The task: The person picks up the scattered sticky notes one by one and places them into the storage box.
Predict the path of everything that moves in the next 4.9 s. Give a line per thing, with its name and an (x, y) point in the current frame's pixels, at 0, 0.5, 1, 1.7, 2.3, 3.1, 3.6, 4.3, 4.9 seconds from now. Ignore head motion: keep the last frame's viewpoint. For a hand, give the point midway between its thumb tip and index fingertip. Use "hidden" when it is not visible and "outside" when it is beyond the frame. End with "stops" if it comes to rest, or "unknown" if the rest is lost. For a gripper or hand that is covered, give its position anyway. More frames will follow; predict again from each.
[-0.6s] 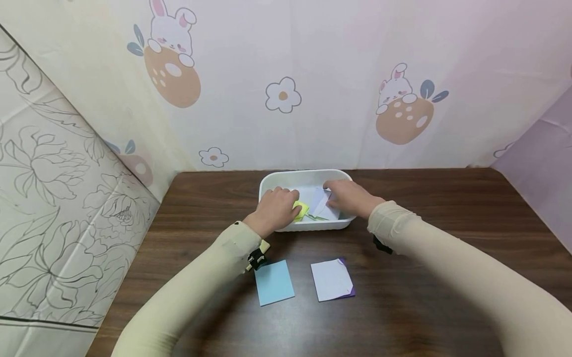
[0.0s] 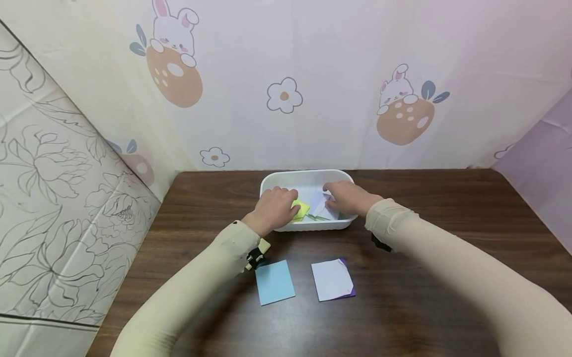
left hand: (303, 206) (304, 203) (296, 191) (286, 192) (274, 193) (261, 208) (255, 222) (254, 245) (259, 238)
right hand: (334, 197) (329, 194) (322, 197) (311, 203) (303, 210) (293, 222) (288, 230) (285, 235) (283, 237)

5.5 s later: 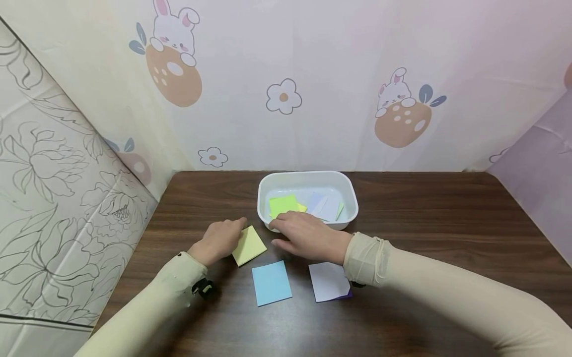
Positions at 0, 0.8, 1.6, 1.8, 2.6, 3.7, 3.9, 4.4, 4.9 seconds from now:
pale yellow sticky note pad: (247, 246) (243, 241) (238, 233) (237, 231) (233, 223) (237, 215) (239, 214) (243, 212) (248, 210)
left hand: (250, 233) (249, 228) (244, 220) (243, 218) (238, 208) (240, 199) (242, 198) (247, 197) (252, 194)
right hand: (280, 237) (278, 236) (280, 232) (281, 231) (281, 227) (285, 222) (286, 221) (288, 219) (295, 217)

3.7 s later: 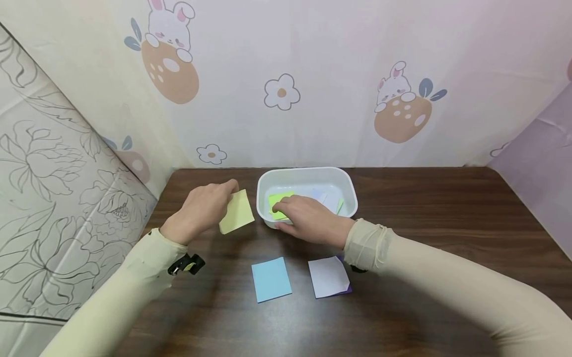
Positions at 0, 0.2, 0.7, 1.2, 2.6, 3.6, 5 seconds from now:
pale yellow sticky note pad: (235, 212) (237, 211) (241, 210) (246, 207) (264, 199) (278, 194) (283, 201)
left hand: (239, 197) (240, 196) (245, 195) (250, 192) (269, 184) (284, 179) (290, 188)
right hand: (284, 219) (284, 218) (287, 216) (293, 214) (305, 206) (312, 203) (314, 204)

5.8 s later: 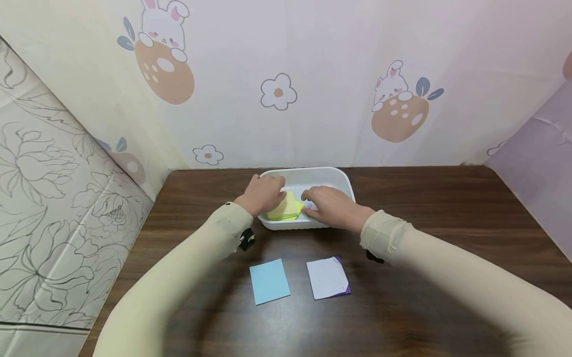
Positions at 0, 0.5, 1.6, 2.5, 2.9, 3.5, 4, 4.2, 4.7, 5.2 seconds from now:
left hand: (292, 192) (293, 192) (298, 212) (303, 240) (303, 251) (303, 260) (304, 260) (304, 259) (304, 256) (306, 255)
right hand: (312, 206) (311, 212) (315, 229) (325, 256) (325, 265) (325, 277) (325, 277) (324, 270) (322, 264) (327, 257)

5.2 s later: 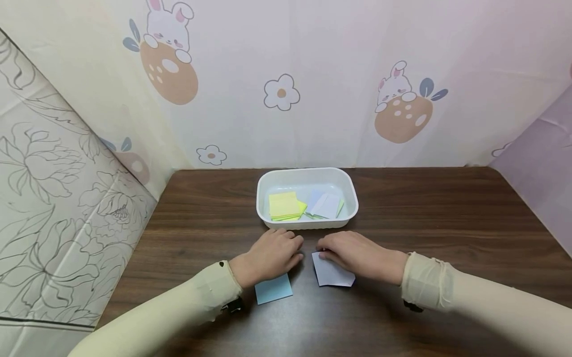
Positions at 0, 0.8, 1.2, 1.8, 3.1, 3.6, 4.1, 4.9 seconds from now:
lavender sticky note pad with dark purple backing: (333, 269) (342, 258) (344, 253) (350, 250) (354, 232) (353, 223) (353, 216) (347, 204)
left hand: (308, 255) (317, 251) (320, 248) (323, 247) (329, 236) (328, 233) (326, 226) (322, 219)
right hand: (329, 258) (337, 245) (341, 241) (347, 237) (353, 219) (353, 209) (352, 203) (348, 191)

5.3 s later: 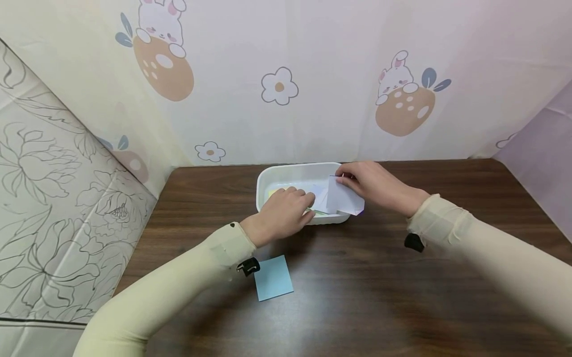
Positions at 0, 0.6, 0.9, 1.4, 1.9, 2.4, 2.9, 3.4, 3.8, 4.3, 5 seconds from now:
lavender sticky note pad with dark purple backing: (344, 196) (336, 193) (332, 193) (331, 196) (329, 197) stops
left hand: (320, 209) (315, 205) (312, 203) (313, 203) (311, 202) (310, 202) (309, 202) (309, 201) (307, 202) (303, 200) (302, 207)
right hand: (346, 181) (337, 177) (336, 178) (335, 181) (336, 182) (331, 186) (329, 189) (330, 187) (328, 190) (327, 196) (326, 205)

